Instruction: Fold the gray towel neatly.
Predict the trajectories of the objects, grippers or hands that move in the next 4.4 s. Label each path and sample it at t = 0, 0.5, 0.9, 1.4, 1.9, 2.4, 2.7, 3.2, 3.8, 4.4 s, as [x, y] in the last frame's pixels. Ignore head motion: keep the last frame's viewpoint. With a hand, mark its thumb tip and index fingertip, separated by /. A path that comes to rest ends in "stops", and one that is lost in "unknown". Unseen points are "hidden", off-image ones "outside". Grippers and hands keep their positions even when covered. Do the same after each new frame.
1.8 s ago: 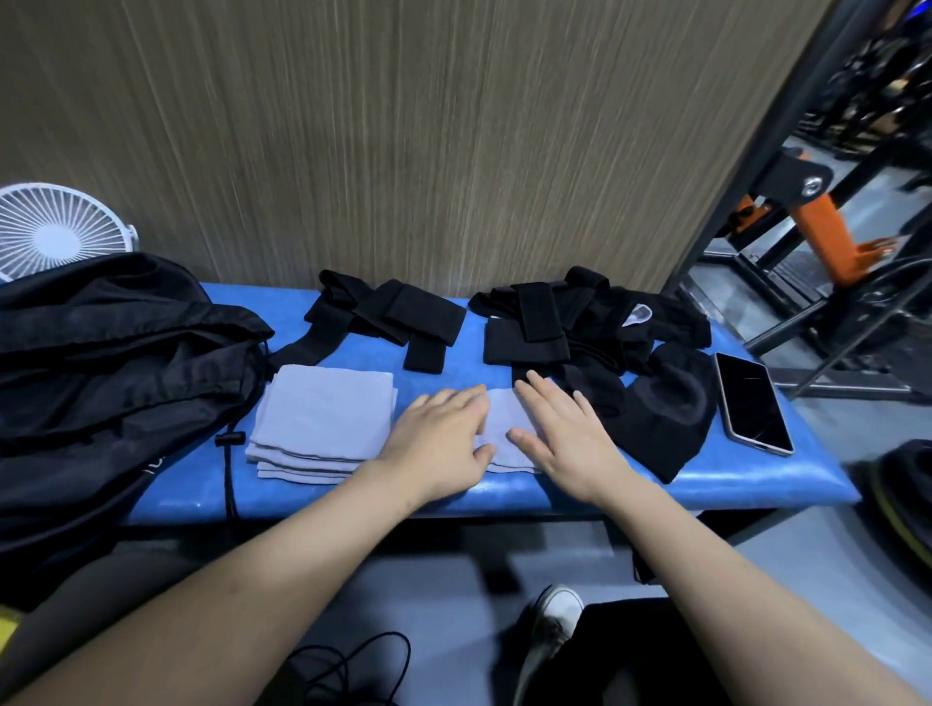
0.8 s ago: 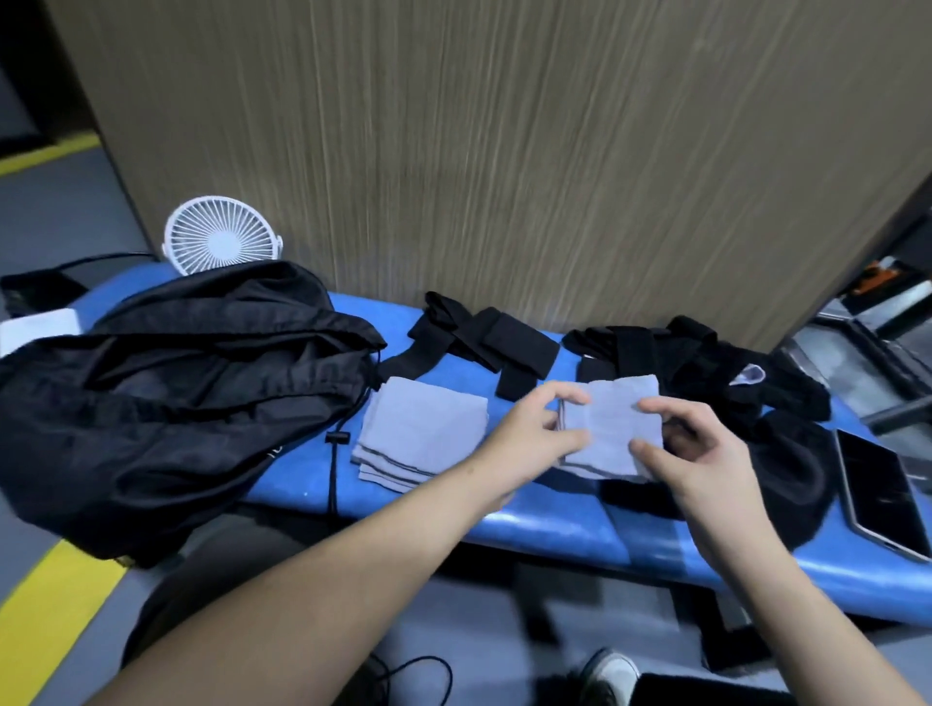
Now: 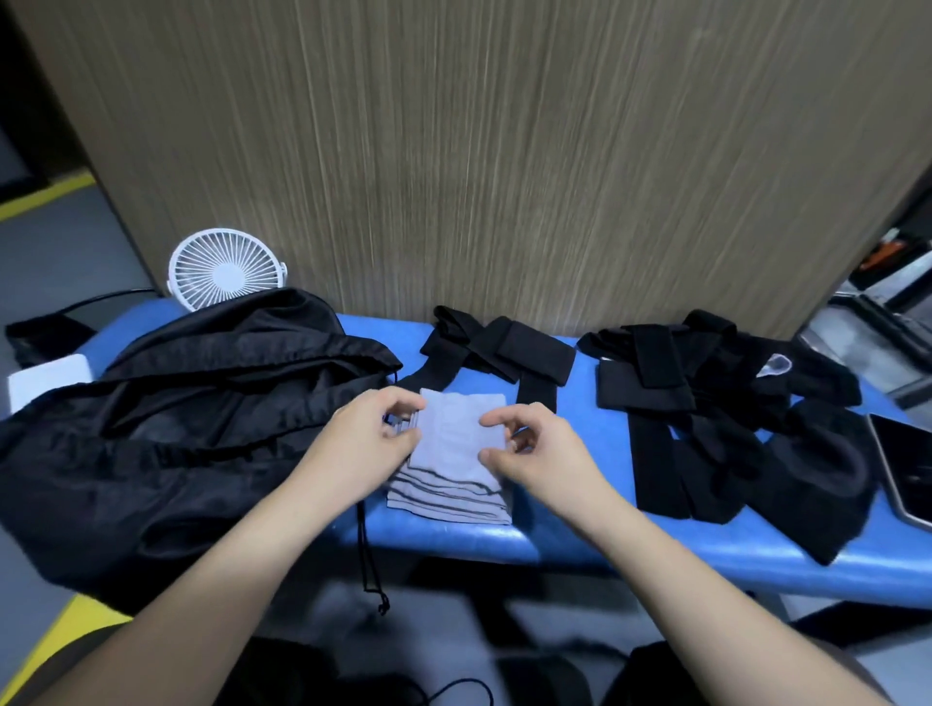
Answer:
gray towel: [775, 365] [775, 365] [775, 365] [775, 365] [775, 365] [772, 366] [797, 340] outside outside [730, 357]
left hand: [414, 431]/[428, 404] [450, 447]/[452, 398] [454, 453]/[450, 408] [607, 418]/[599, 410] [777, 374]/[770, 363] [767, 355]/[761, 337] [761, 348]/[755, 327] [881, 311]/[851, 287] outside/[905, 238] [596, 348]/[624, 341]
right hand: [485, 455]/[484, 426] [481, 460]/[483, 423] [480, 461]/[483, 424] [697, 429]/[698, 417] [838, 388]/[837, 373] [790, 367]/[780, 357] [827, 327]/[824, 322] outside outside [906, 335]/[850, 329]

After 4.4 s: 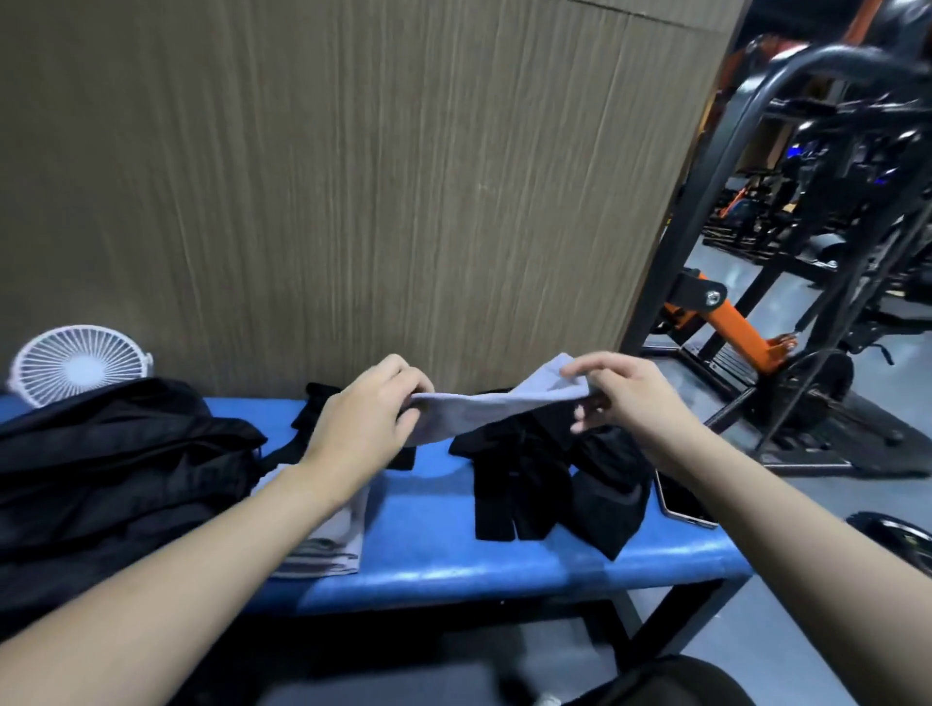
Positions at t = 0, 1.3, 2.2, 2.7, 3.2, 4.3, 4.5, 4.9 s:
gray towel: [495, 406] [490, 522] [484, 524] [442, 524] [433, 505] [451, 519] [460, 520] [460, 512]
left hand: [409, 408]/[426, 401] [454, 556]/[441, 526] [440, 544]/[438, 517] [413, 537]/[420, 477] [409, 534]/[418, 478] [431, 522]/[426, 492] [437, 522]/[424, 490] [437, 519]/[443, 478]
right hand: [599, 382]/[566, 381] [572, 532]/[567, 511] [553, 501]/[549, 474] [469, 514]/[461, 485] [436, 523]/[433, 499] [473, 516]/[481, 484] [489, 525]/[493, 491] [493, 525]/[485, 493]

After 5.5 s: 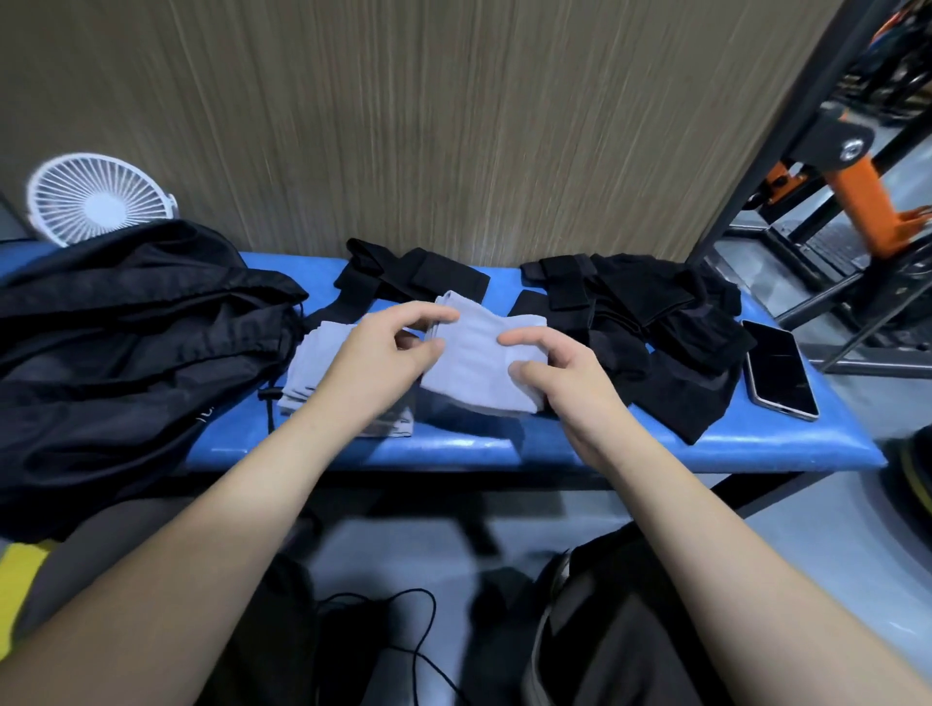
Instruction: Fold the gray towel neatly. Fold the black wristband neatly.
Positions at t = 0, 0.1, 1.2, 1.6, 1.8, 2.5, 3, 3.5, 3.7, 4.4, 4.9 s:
gray towel: [482, 357] [444, 347] [346, 352] [359, 353] [356, 357] [296, 347] [269, 331] stops
stack of folded gray towels: [342, 400] [342, 400] [342, 400] [353, 407] [347, 410] [281, 398] [253, 375] stops
left hand: [432, 344]/[453, 317] [398, 337]/[421, 310] [316, 346]/[325, 317] [352, 362]/[354, 323] [342, 368]/[347, 328] [275, 365]/[293, 322] [292, 315]/[287, 286] [449, 331]/[444, 313] [488, 339]/[479, 322] [436, 310]/[425, 279] [426, 282]/[421, 275]
right hand: [512, 374]/[497, 343] [481, 364]/[471, 334] [381, 363]/[383, 342] [362, 379]/[376, 331] [351, 390]/[370, 338] [283, 379]/[308, 329] [334, 349]/[342, 314] [477, 364]/[483, 333] [507, 368]/[513, 338] [448, 310]/[459, 270] [442, 289]/[455, 266]

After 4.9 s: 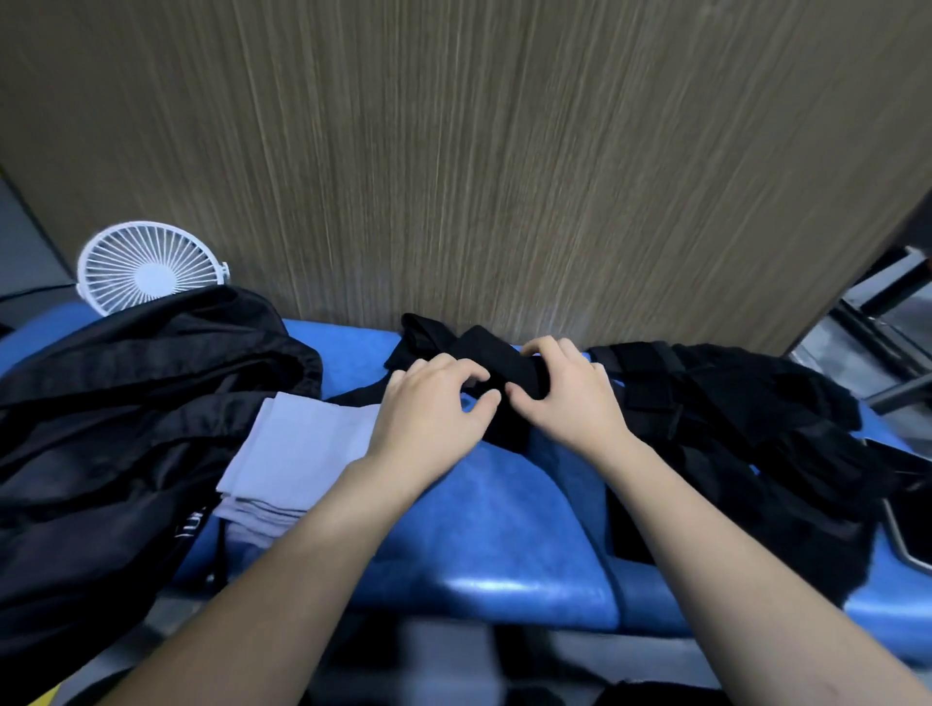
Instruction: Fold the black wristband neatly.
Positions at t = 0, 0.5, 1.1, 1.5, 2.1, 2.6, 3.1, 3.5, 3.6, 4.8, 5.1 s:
black wristband: [510, 371] [543, 407] [541, 456] [582, 457] [559, 455] [534, 469] [581, 440] [522, 465] [518, 447] [544, 433] [547, 438]
left hand: [496, 387]/[488, 373] [520, 392]/[523, 389] [543, 409]/[537, 418] [561, 438]/[546, 416] [537, 426]/[545, 376] [543, 439]/[551, 397] [532, 395]/[499, 400] [512, 424]/[497, 397] [505, 422]/[500, 391] [531, 435]/[537, 396] [568, 439]/[565, 402]
right hand: [508, 386]/[524, 359] [536, 454]/[559, 379] [586, 444]/[592, 426] [611, 428]/[613, 408] [594, 451]/[599, 395] [563, 466]/[565, 425] [612, 439]/[614, 429] [531, 489]/[522, 459] [540, 473]/[540, 442] [564, 466]/[576, 398] [546, 475]/[564, 405]

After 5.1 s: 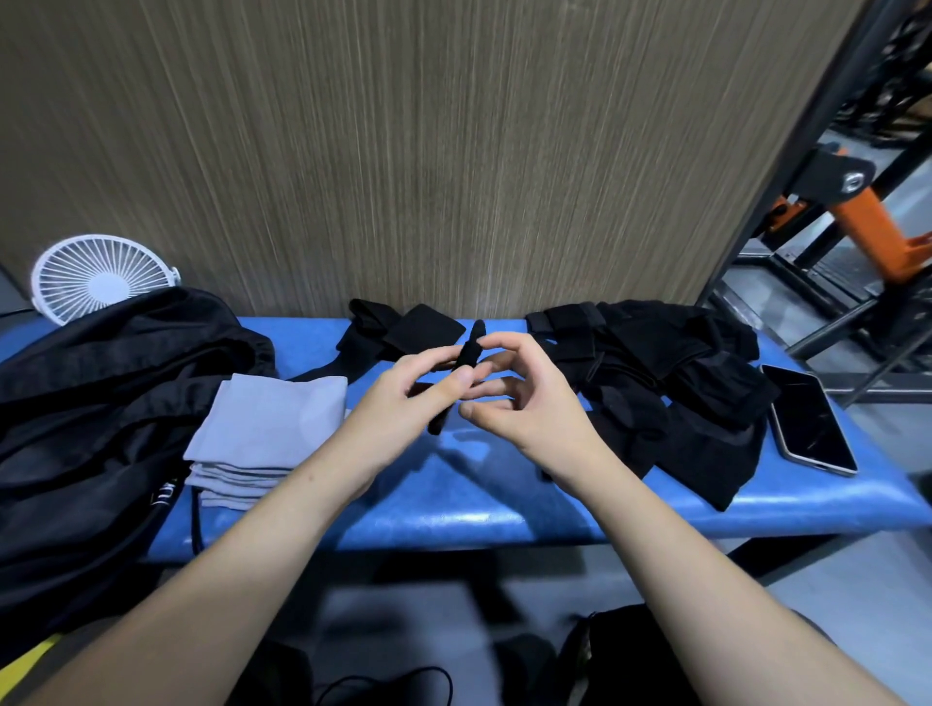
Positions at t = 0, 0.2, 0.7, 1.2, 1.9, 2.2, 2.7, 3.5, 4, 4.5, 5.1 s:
black wristband: [459, 376] [449, 364] [476, 393] [466, 433] [464, 449] [463, 452] stops
black wristband: [424, 330] [424, 330] [424, 330] [424, 330] [424, 330] [424, 330] [400, 317] [401, 319] [402, 319] [456, 322] [516, 310]
black wristband: [364, 338] [364, 338] [364, 338] [364, 338] [364, 338] [364, 338] [364, 338] [364, 338] [364, 338] [364, 338] [394, 317]
left hand: [474, 373]/[477, 348] [472, 388]/[473, 342] [458, 391]/[468, 355] [445, 428]/[451, 407] [447, 437]/[450, 402] [443, 434]/[442, 407] [398, 355]/[390, 330] [393, 344]/[388, 320] [401, 355]/[394, 314] [460, 406]/[458, 336] [393, 317]/[410, 300]
right hand: [466, 409]/[476, 350] [478, 389]/[483, 352] [499, 392]/[505, 346] [484, 424]/[487, 400] [471, 440]/[468, 408] [469, 435]/[467, 415] [407, 369]/[425, 328] [411, 354]/[418, 311] [431, 352]/[423, 311] [465, 342]/[458, 313] [519, 347]/[504, 309]

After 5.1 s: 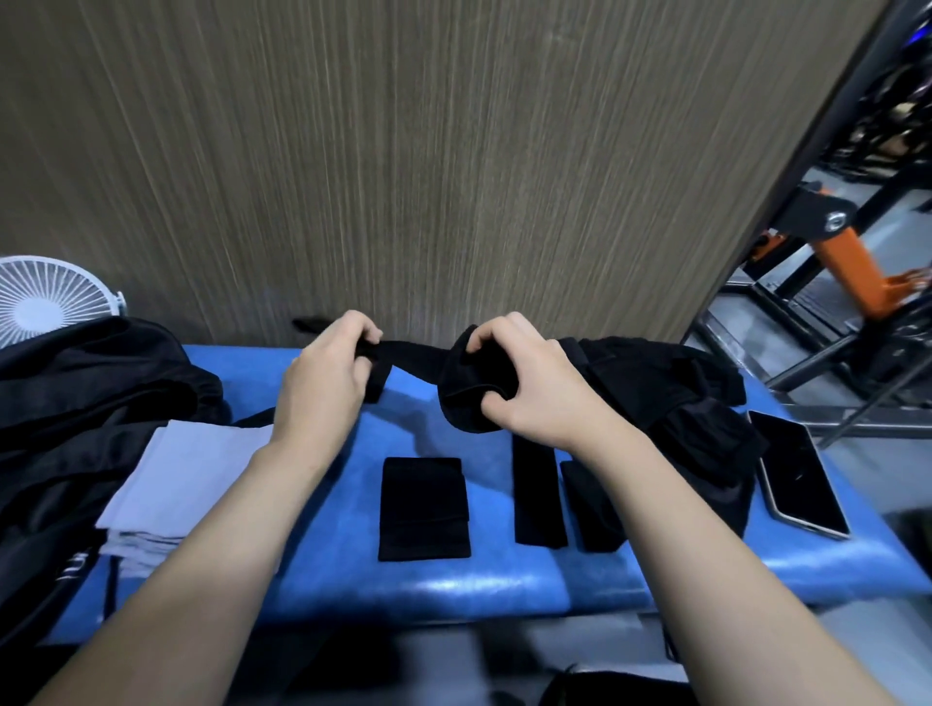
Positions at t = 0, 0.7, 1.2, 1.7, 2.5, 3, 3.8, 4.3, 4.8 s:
black wristband: [478, 381] [487, 445] [483, 461] [471, 472] [471, 419] [497, 377] [460, 394] [449, 442] [467, 428]
black wristband: [357, 357] [296, 341] [314, 346] [348, 384] [336, 383] stops
left hand: [354, 359]/[373, 343] [310, 382]/[320, 367] [317, 387]/[332, 369] [351, 395]/[366, 385] [393, 437]/[403, 437] [439, 472]/[440, 465] [410, 421]/[417, 390] [410, 430]/[427, 422] [400, 410]/[426, 418]
right hand: [491, 399]/[475, 356] [475, 456]/[497, 358] [498, 442]/[496, 415] [505, 439]/[507, 427] [510, 405]/[518, 393] [539, 380]/[546, 374] [498, 404]/[507, 392] [469, 442]/[473, 399] [486, 437]/[480, 393]

